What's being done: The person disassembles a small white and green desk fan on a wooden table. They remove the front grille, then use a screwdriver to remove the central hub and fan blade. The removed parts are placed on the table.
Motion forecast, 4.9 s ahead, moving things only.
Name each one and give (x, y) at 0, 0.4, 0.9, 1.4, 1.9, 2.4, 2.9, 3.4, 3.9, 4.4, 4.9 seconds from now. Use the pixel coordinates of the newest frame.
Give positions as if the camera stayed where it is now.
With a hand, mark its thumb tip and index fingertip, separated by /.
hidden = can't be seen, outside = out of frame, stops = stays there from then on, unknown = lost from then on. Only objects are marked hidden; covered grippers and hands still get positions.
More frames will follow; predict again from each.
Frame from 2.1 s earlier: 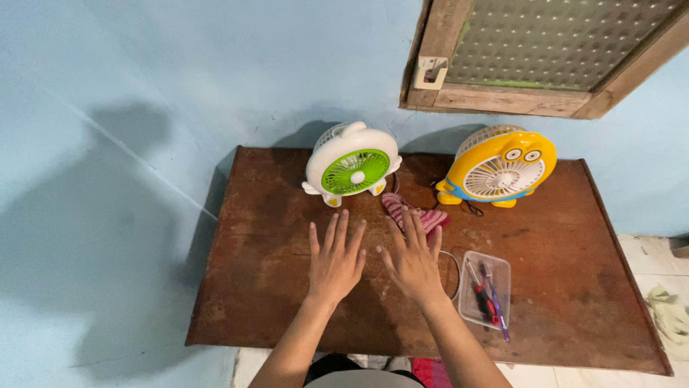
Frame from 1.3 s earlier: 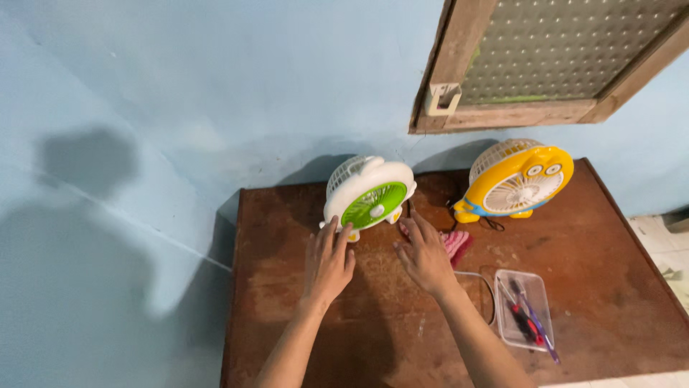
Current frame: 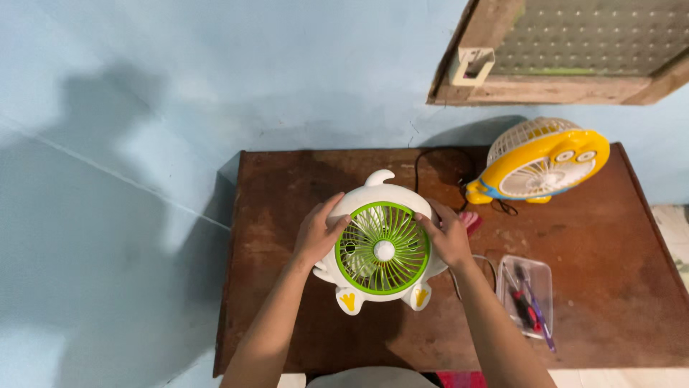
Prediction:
white and green desk fan: (382, 246) (384, 300) (389, 298) (387, 298) (389, 296) (393, 290) (388, 298) (390, 295) (390, 297) (388, 294) (386, 292)
round white hub cap: (384, 251) (384, 304) (390, 299) (394, 298) (393, 293) (390, 288) (388, 297) (386, 295) (394, 298) (394, 293) (392, 290)
left hand: (349, 217)/(342, 194) (353, 264)/(349, 242) (363, 284)/(363, 262) (392, 304)/(397, 288) (397, 297)/(390, 283) (382, 323)/(373, 279) (373, 325)/(377, 278) (370, 322)/(378, 276) (388, 302)/(402, 289) (395, 296)/(394, 274) (389, 296)/(393, 277)
right hand: (416, 217)/(424, 199) (421, 272)/(433, 259) (429, 285)/(439, 264) (403, 317)/(407, 291) (403, 312)/(404, 281) (388, 299)/(392, 278) (392, 312)/(380, 285) (400, 309)/(381, 281) (411, 308)/(409, 283) (408, 310)/(410, 290) (406, 311)/(407, 294)

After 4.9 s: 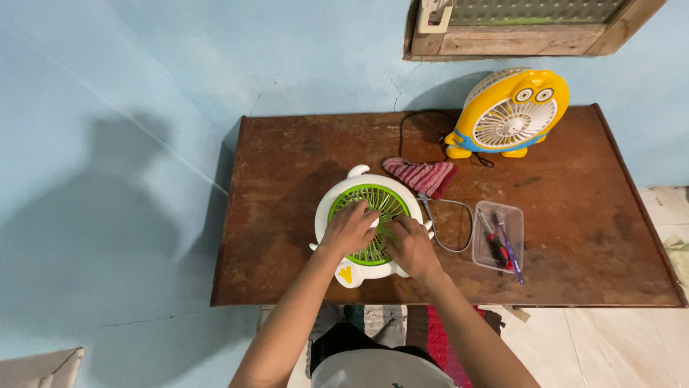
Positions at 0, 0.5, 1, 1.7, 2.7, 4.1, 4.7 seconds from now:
round white hub cap: (374, 221) (389, 234) (456, 256) (440, 264) stops
left hand: (372, 230)/(376, 213) (388, 239)/(385, 223) (398, 246)/(401, 240) (363, 243)/(367, 232) (359, 251)/(358, 217) (358, 258)/(368, 213) (357, 256)/(366, 216)
right hand: (387, 242)/(387, 226) (387, 251)/(389, 222) (448, 258)/(455, 250) (449, 244)/(454, 237) (390, 259)/(396, 227) (386, 249)/(398, 239) (386, 249)/(398, 242)

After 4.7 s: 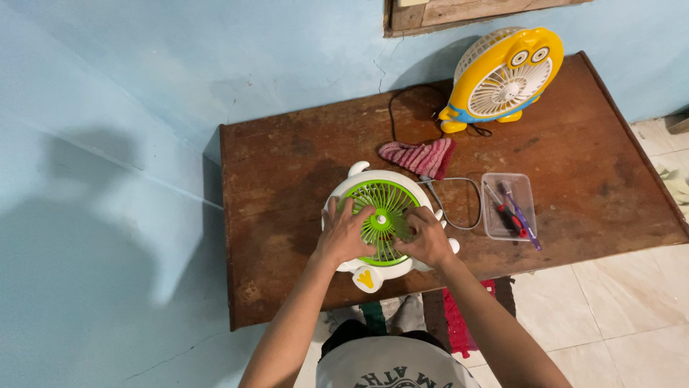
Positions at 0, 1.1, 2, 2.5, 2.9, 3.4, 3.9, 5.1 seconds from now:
left hand: (370, 252)/(372, 210) (368, 252)/(371, 217) (365, 256)/(373, 215) (350, 232)/(354, 217) (374, 244)/(374, 224) (382, 249)/(375, 223) (379, 252)/(373, 225) (372, 264)/(375, 219)
right hand: (398, 240)/(409, 231) (387, 229)/(397, 208) (384, 235)/(394, 214) (388, 223)/(397, 212) (409, 237)/(398, 210) (403, 240)/(409, 228) (401, 244)/(402, 227) (396, 253)/(402, 225)

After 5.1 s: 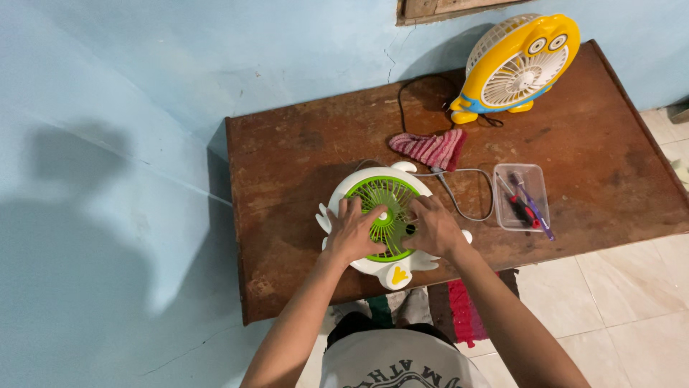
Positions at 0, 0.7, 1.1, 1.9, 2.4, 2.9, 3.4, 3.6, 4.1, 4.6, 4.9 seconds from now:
white and green desk fan: (383, 220) (385, 221) (382, 216) (375, 212) (375, 212) (386, 195) (393, 200) stops
red and black screwdriver: (516, 203) (516, 203) (516, 203) (514, 192) (531, 190) (511, 212) (481, 234) (480, 236) (491, 251) (457, 239) (454, 231)
left hand: (381, 252)/(384, 207) (352, 213)/(354, 195) (352, 223)/(346, 205) (457, 213)/(460, 202) (519, 210)/(522, 201) (445, 223)/(447, 211) (426, 247)/(421, 237) (427, 248)/(418, 236) (423, 249)/(416, 233) stops
right hand: (405, 241)/(412, 213) (430, 227)/(442, 215) (427, 228)/(427, 221) (497, 212)/(498, 199) (504, 200)/(506, 193) (488, 219)/(476, 206) (462, 235)/(455, 222) (468, 237)/(459, 222) (482, 252)/(477, 238) (442, 243)/(451, 228) (439, 235)/(446, 221)

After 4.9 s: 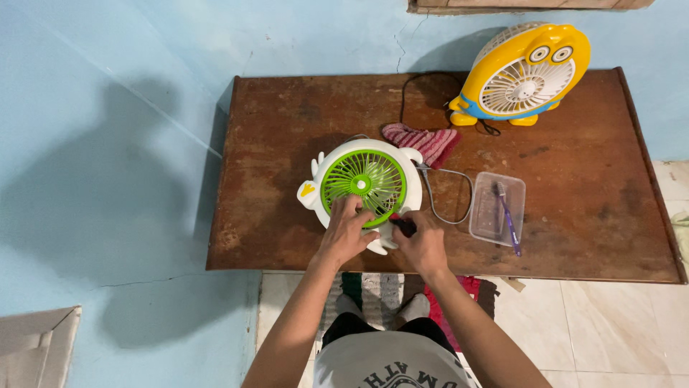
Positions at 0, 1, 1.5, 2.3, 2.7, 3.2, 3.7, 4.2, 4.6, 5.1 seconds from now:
red and black screwdriver: (399, 222) (391, 212) (392, 210) (404, 201) (396, 212) (393, 225) (395, 221) (396, 218) (396, 218) (408, 208)
left hand: (378, 237)/(372, 219) (377, 231)/(365, 215) (377, 229)/(362, 215) (376, 221)/(362, 213) (371, 216)/(364, 208) (369, 215)/(369, 201) (363, 213)/(369, 200) (363, 212)/(368, 198) (362, 211)/(367, 200) (363, 221)/(366, 211)
right hand: (397, 228)/(407, 217) (392, 223)/(394, 206) (393, 220)/(393, 202) (411, 209)/(416, 196) (397, 226)/(406, 213) (385, 229)/(385, 216) (386, 225)/(387, 216) (388, 225)/(389, 216) (388, 224)/(389, 217) (399, 209)/(398, 207)

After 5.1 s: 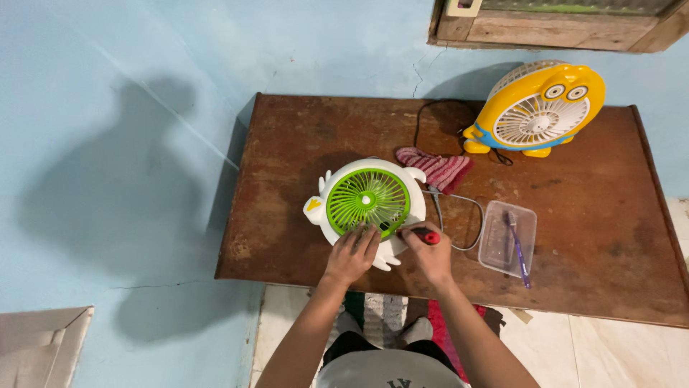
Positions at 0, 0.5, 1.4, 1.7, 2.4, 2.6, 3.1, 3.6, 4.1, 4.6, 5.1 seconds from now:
white and green desk fan: (368, 206) (367, 212) (372, 214) (370, 216) (367, 217) (366, 217) (366, 221) (360, 218) (361, 220) (362, 224) (363, 228)
red and black screwdriver: (417, 233) (425, 224) (438, 230) (437, 225) (433, 223) (432, 226) (425, 222) (418, 202) (418, 204) (408, 192) (397, 187)
left hand: (371, 242)/(375, 232) (383, 253)/(385, 246) (345, 213)/(344, 195) (345, 214)/(346, 190) (343, 237)/(338, 203) (344, 235)/(338, 206) (349, 241)/(337, 207) (345, 238)/(334, 204) (345, 236)/(339, 203) (348, 226)/(342, 179) (353, 216)/(342, 196)
right hand: (407, 232)/(407, 231) (425, 221)/(425, 220) (448, 223)/(446, 226) (446, 217)/(447, 220) (441, 217)/(445, 220) (438, 218)/(444, 222) (433, 215)/(443, 221) (418, 196)/(433, 194) (428, 197)/(436, 199) (405, 190)/(423, 185) (391, 190)/(403, 179)

